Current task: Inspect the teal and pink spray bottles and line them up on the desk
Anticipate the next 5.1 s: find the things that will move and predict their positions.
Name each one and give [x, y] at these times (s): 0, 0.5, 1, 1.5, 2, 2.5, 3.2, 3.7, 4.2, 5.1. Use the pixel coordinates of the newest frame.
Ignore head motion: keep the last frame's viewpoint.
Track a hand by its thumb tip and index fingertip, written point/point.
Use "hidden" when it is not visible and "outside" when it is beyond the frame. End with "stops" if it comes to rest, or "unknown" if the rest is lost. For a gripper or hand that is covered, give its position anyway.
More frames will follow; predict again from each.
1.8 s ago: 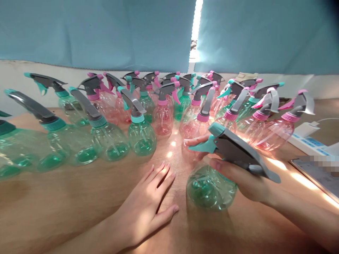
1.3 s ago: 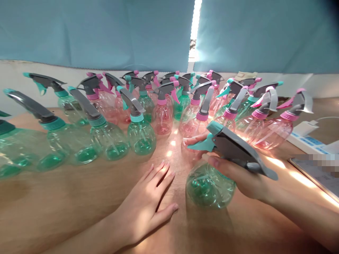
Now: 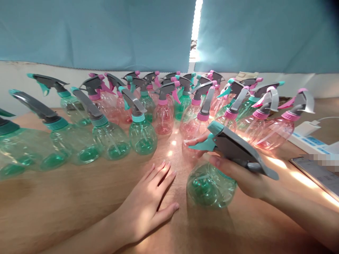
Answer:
teal spray bottle with grey head: [217, 174] [218, 176] [220, 177] [222, 178] [222, 181] [221, 177] [218, 175] stops
right hand: [206, 158]/[191, 149] [205, 157]/[219, 166] unknown

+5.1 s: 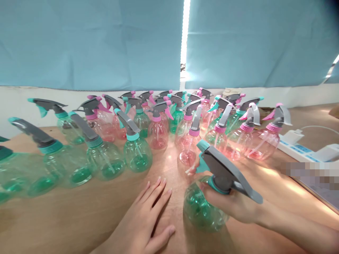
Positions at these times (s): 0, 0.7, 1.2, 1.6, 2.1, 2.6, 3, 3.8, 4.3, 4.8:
right hand: [205, 186]/[196, 179] [199, 183]/[183, 169] [199, 180]/[186, 168] [199, 180]/[186, 175] [201, 183]/[182, 167] [203, 182]/[192, 179] [201, 181]/[195, 180] [198, 179]/[184, 175] [196, 180]/[183, 169] [198, 180]/[182, 162]

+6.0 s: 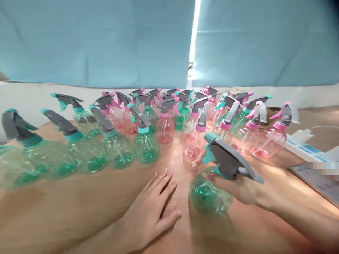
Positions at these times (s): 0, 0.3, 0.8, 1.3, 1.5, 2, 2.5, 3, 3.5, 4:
teal spray bottle with grey head: [216, 181] [215, 181] [213, 179] [186, 161] [178, 155] [172, 143] [172, 139] stops
left hand: [179, 213]/[179, 182] [178, 213]/[178, 181] [180, 213]/[179, 182] [181, 213]/[178, 185] [172, 212]/[173, 192] [170, 211]/[172, 190] [169, 211]/[172, 189] [168, 208]/[174, 190] [176, 199]/[179, 183] [192, 204]/[194, 187]
right hand: [209, 170]/[203, 167] [206, 172]/[191, 163] [205, 179]/[204, 159] unknown

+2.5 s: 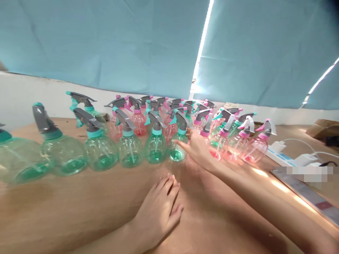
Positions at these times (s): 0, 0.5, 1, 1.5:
left hand: [178, 205]/[180, 186] [179, 202]/[182, 186] [184, 194]/[185, 181] [198, 199]/[199, 184]
right hand: [174, 141]/[183, 131] [198, 149]/[198, 145] [207, 139]/[210, 133] [200, 138]/[204, 130]

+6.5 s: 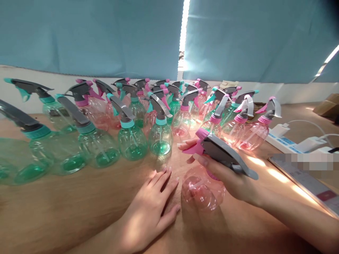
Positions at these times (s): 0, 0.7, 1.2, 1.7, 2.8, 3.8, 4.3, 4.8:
pink spray bottle with grey head: hidden hidden [212, 178] hidden [209, 168] stops

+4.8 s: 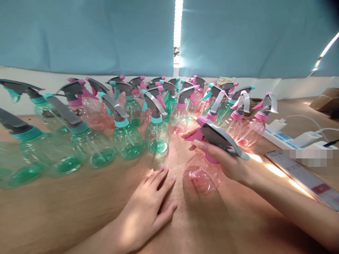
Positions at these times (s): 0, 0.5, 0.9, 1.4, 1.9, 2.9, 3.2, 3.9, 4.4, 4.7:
pink spray bottle with grey head: [206, 165] [207, 165] [207, 165] [209, 166] [211, 165] [211, 165] [211, 165] [213, 165] [214, 164] [210, 160]
right hand: [195, 145]/[185, 139] [196, 145]/[188, 137] [195, 143]/[187, 133] [194, 142]/[207, 151] [196, 142]/[187, 138] [196, 145]/[189, 137] [196, 145]/[189, 136] [197, 141]/[205, 151] [197, 143]/[192, 142] [195, 155]/[193, 135]

